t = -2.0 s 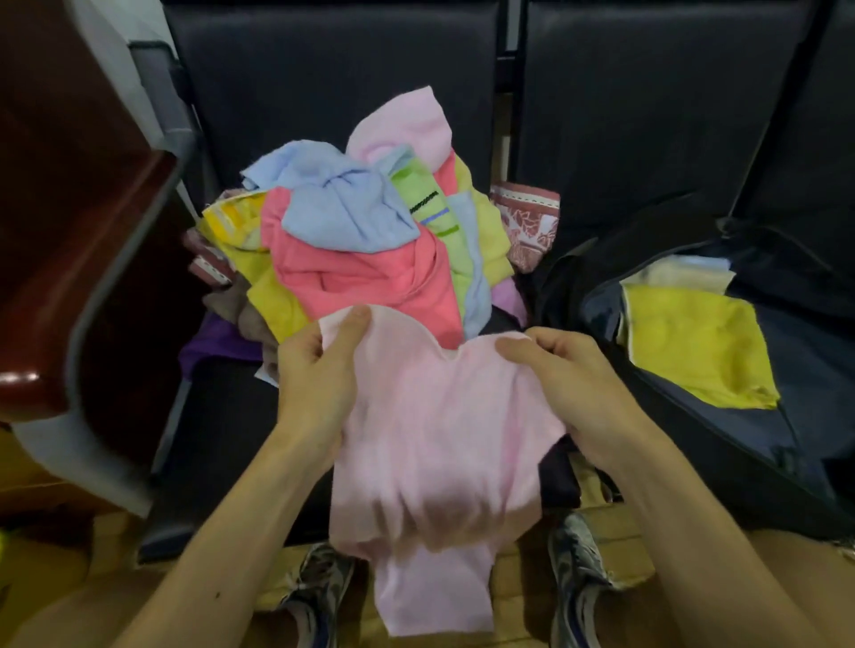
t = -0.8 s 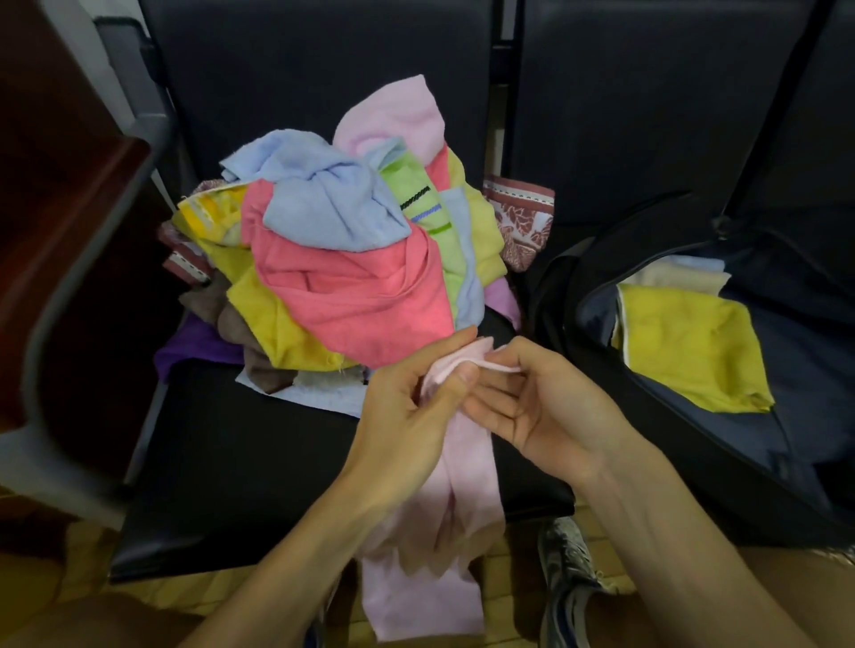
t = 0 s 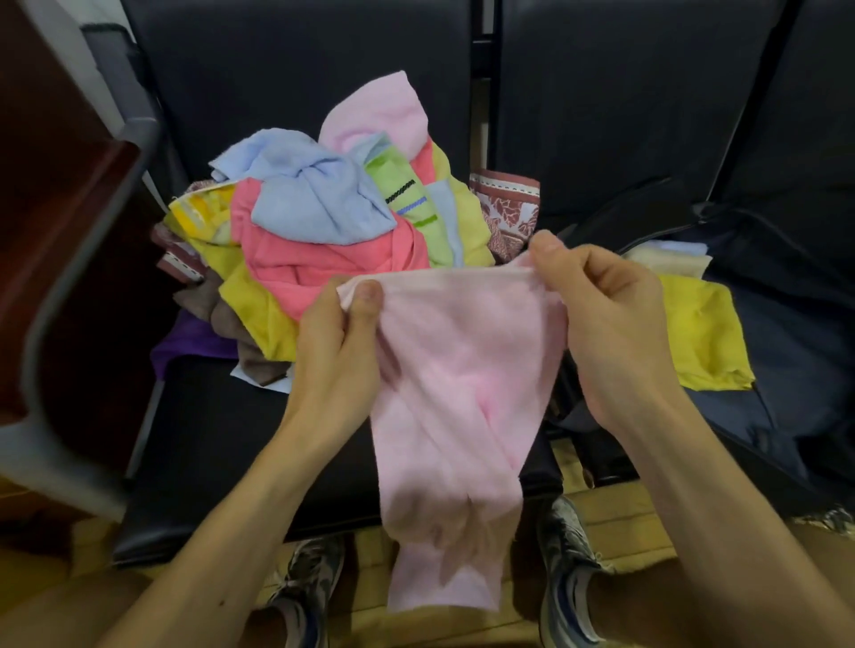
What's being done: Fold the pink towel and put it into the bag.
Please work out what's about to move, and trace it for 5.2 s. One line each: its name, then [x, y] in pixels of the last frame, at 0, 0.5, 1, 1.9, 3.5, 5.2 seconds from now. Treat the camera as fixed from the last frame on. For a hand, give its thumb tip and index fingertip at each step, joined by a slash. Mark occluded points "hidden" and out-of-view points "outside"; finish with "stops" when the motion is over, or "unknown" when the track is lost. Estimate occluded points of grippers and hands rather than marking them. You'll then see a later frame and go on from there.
light pink towel: [454, 414] [415, 420] [426, 424] [431, 419] [436, 428] [410, 458]
left hand: [365, 279]/[390, 297] [306, 261]/[347, 286] [282, 256]/[313, 251] [311, 310]/[351, 314] [374, 339]/[403, 326] [349, 340]/[347, 246]
right hand: [529, 233]/[535, 288] [512, 325]/[497, 351] [492, 343]/[466, 372] [473, 396]/[436, 350] [514, 350]/[515, 325] [545, 357]/[567, 274]

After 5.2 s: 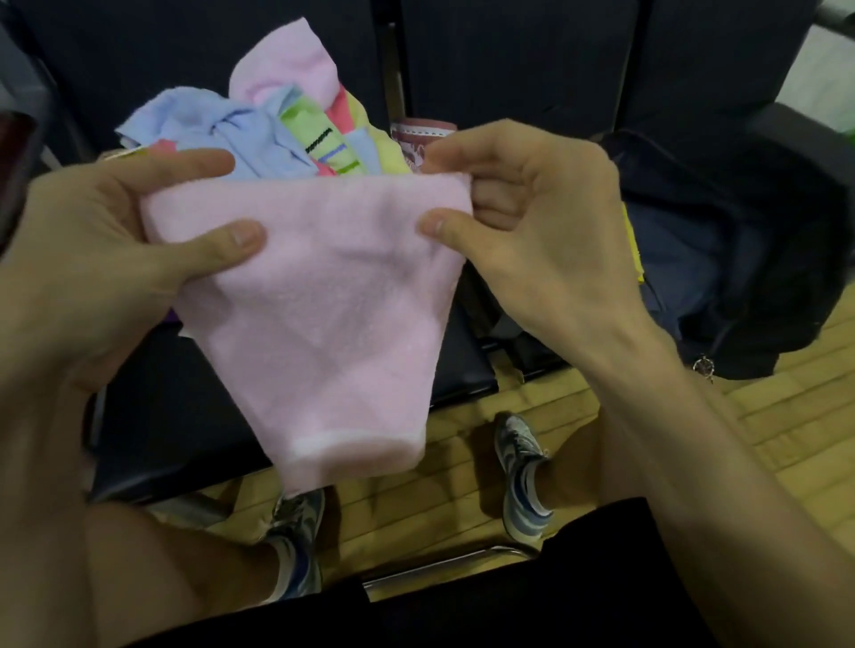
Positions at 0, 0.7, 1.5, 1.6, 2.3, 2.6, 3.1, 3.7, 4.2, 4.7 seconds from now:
light pink towel: [327, 314] [355, 305] [375, 318] [407, 316] [405, 324] [406, 345] [397, 346] [397, 349] [353, 349] [481, 316]
left hand: [258, 218]/[246, 146] [301, 202]/[308, 215] [224, 215]/[297, 224] [208, 214]/[319, 217] [354, 293]/[338, 272] [336, 268]/[314, 232] [354, 331]/[346, 275] [356, 323]/[350, 308] [271, 230]/[277, 234] [427, 296]/[443, 295]
right hand: [418, 217]/[425, 148] [477, 203]/[476, 183] [429, 270]/[397, 280] [449, 249]/[412, 254] [434, 297]/[450, 268] [434, 267]/[450, 216] [438, 331]/[419, 274] [442, 318]/[439, 320] [398, 361]/[378, 328] [511, 259]/[497, 254]

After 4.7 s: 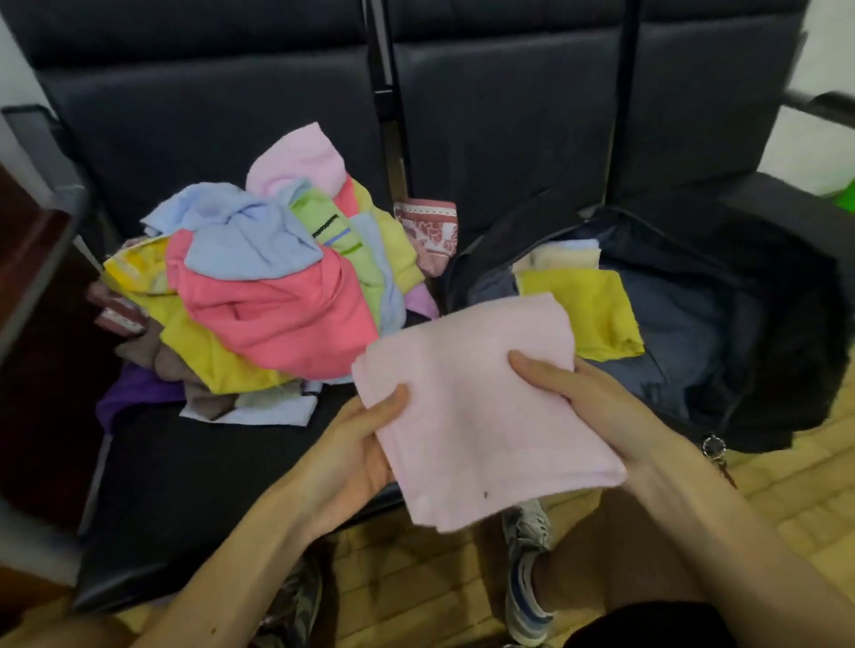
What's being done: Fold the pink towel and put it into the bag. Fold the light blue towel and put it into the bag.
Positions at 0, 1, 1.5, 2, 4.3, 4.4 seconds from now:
light pink towel: [478, 408] [581, 309] stops
light blue striped towel: [267, 406] [267, 406] [267, 406] [267, 406] hidden [342, 330]
left hand: [422, 393]/[440, 383] [553, 300]/[529, 278] [498, 281]/[504, 260] [292, 383]/[293, 386] unknown
right hand: [504, 356]/[491, 348] [608, 291]/[612, 286] [593, 283]/[605, 267] [340, 391]/[340, 378] unknown

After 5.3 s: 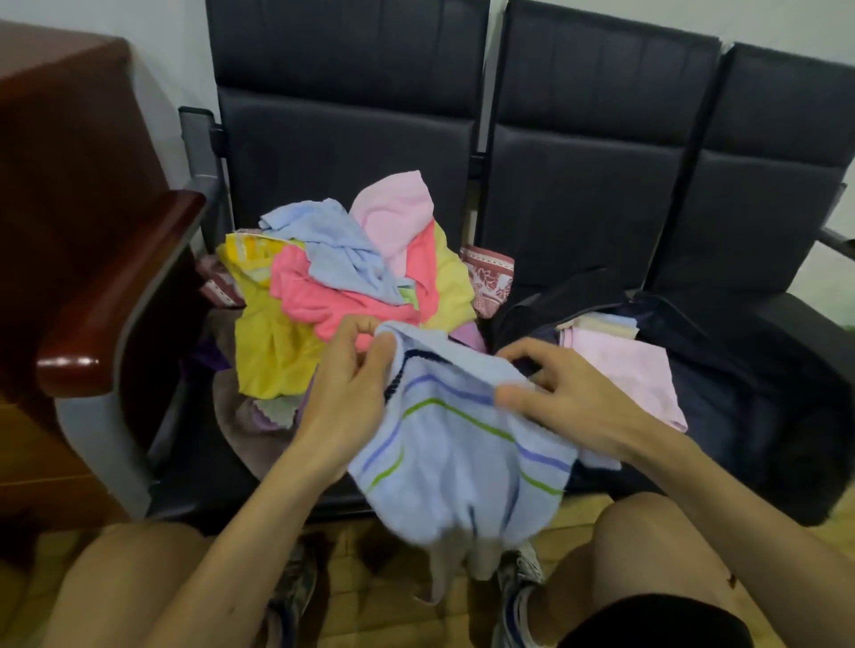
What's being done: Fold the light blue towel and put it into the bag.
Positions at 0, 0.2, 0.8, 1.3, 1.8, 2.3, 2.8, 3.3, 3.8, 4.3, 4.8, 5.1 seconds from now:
light blue striped towel: [461, 448] [430, 491] [435, 492] [435, 515] [433, 533] [452, 522] [449, 492] [441, 482] [517, 493] [441, 479] [425, 482] [431, 481]
left hand: [392, 329]/[395, 342] [399, 405]/[384, 407] [336, 404]/[328, 414] [423, 451]/[422, 447] [452, 479]/[457, 454] [464, 441]/[476, 449] [438, 396]/[456, 412] [383, 365]/[407, 381] [499, 502]/[511, 475] [430, 386]/[426, 393] [411, 379]/[424, 409] [405, 377]/[428, 401]
right hand: [481, 382]/[491, 381] [505, 438]/[540, 437] [530, 418]/[545, 445] [476, 446]/[473, 465] [457, 453]/[448, 461] [495, 436]/[489, 449] [463, 477]/[455, 442] [478, 443]/[458, 417] [564, 402]/[529, 399] [479, 480]/[451, 472] [493, 445]/[448, 427] [475, 498]/[446, 479]

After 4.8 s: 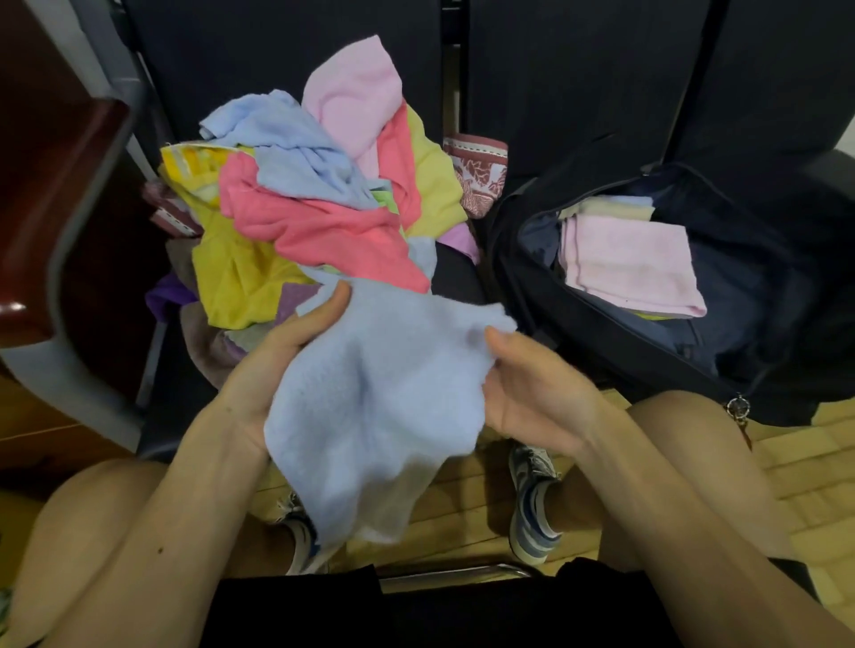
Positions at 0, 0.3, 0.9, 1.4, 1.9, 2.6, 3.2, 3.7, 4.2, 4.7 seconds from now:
light blue striped towel: [381, 394] [390, 393] [485, 381] [497, 414] [495, 385] [503, 389] [479, 387] [448, 403] [429, 383] [515, 399]
left hand: [359, 278]/[368, 309] [356, 278]/[376, 300] [455, 342]/[451, 351] [404, 306]/[429, 334] [400, 314]/[402, 324] [418, 350]/[411, 314] [435, 353]/[425, 339] [409, 269]/[410, 282] [342, 288]/[345, 295] [382, 288]/[461, 300]
right hand: [461, 345]/[415, 332] [441, 407]/[406, 388] [570, 308]/[539, 302] [514, 348]/[493, 344] [511, 335]/[518, 338] [532, 338]/[531, 313] [533, 344]/[540, 354] [480, 423]/[459, 352] [495, 372]/[448, 366] [560, 307]/[520, 314]

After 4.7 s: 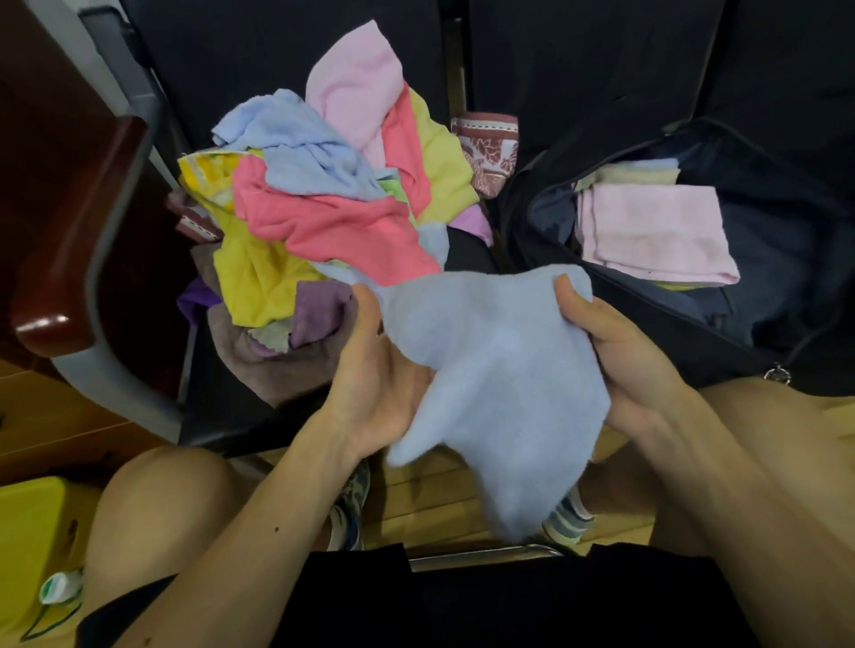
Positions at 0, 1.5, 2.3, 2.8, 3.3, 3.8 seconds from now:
light blue striped towel: [508, 381] [467, 362] [623, 310] [768, 242] [743, 278] [797, 266]
left hand: [379, 278]/[463, 284] [429, 326]/[411, 314] [651, 262]/[606, 212] [793, 226]/[736, 156] [748, 262]/[717, 206] [642, 151]/[645, 125]
right hand: [558, 285]/[516, 294] [516, 333]/[520, 334] [705, 276]/[679, 288] [815, 205]/[832, 191] [799, 242]/[830, 228] [713, 180]/[709, 185]

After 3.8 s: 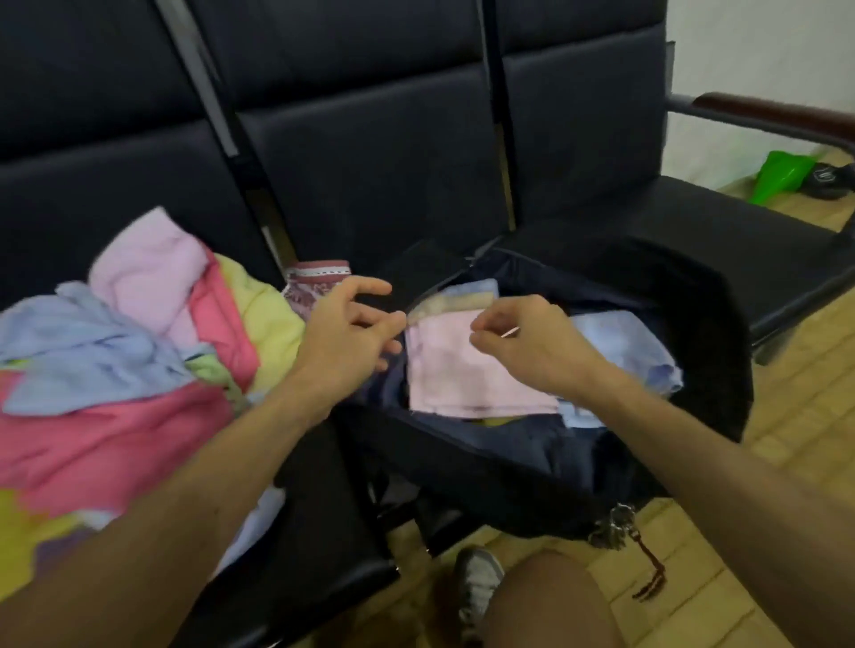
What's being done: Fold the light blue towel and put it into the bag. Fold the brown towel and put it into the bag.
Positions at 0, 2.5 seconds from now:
left hand: [397, 319]/[391, 295] [68, 519]/[170, 538]
right hand: [472, 335]/[473, 338] [226, 482]/[207, 513]

